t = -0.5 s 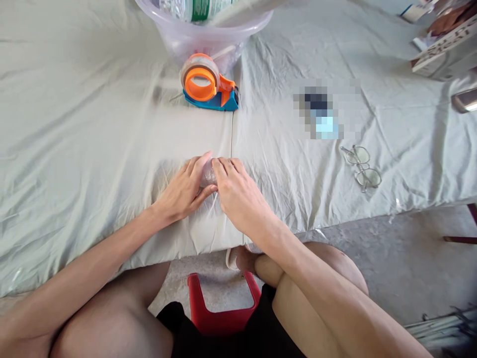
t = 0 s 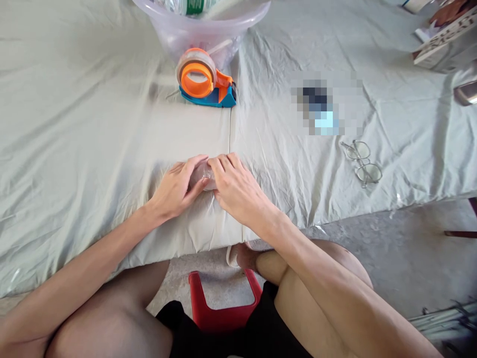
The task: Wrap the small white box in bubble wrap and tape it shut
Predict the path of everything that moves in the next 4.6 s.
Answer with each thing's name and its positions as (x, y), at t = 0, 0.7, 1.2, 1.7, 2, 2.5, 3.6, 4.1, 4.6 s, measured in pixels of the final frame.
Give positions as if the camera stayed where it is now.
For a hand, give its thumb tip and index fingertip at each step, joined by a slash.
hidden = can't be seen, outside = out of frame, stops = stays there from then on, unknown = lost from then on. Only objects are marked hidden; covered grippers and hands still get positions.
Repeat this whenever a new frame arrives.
small white box in bubble wrap: (203, 176) (210, 177) (211, 178) (217, 177) (216, 176) (214, 174) (217, 175) (212, 176) (211, 174)
left hand: (209, 180)/(209, 158) (211, 184)/(211, 181) (210, 182)/(208, 172) (215, 195)/(214, 194) (210, 187)/(218, 191) (219, 179)/(217, 181) (211, 181)/(221, 176) (206, 179)/(218, 176) (207, 178)/(219, 175)
right hand: (224, 181)/(205, 170) (226, 184)/(214, 181) (229, 181)/(218, 181) (230, 180)/(222, 190) (231, 180)/(219, 190) (227, 180)/(217, 189) (232, 180)/(230, 179) (224, 177)/(215, 177) (220, 179)/(212, 191)

